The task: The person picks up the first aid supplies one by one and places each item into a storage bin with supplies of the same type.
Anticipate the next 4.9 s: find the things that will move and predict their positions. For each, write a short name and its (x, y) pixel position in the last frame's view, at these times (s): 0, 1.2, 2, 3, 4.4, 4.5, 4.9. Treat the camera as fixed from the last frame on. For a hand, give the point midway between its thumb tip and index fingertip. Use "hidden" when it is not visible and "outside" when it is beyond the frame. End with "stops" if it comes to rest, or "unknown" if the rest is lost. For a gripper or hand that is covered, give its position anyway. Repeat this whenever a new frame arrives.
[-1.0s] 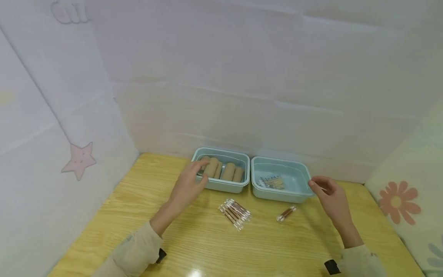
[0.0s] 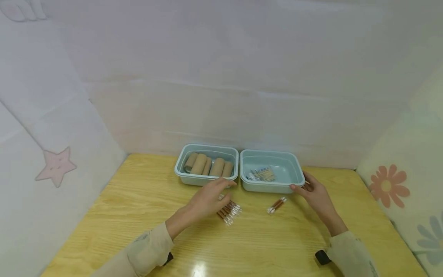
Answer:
small bunch of brown iodine swabs: (233, 206) (233, 206) (231, 205) (241, 194) (259, 183) (260, 181) (264, 178)
left hand: (228, 190) (226, 203) (226, 202) (236, 194) (255, 185) (257, 184) (259, 180)

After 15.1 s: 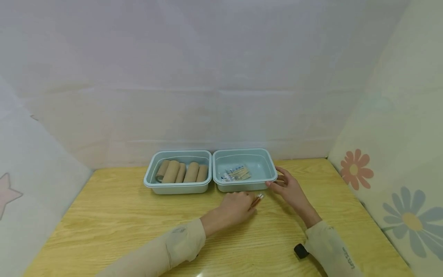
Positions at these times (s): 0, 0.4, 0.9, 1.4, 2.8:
pair of wrapped brown iodine swabs: (255, 202) (255, 203) (255, 207) (255, 204) (244, 167)
left hand: (248, 207) (245, 209) (242, 210) (239, 209) (231, 170)

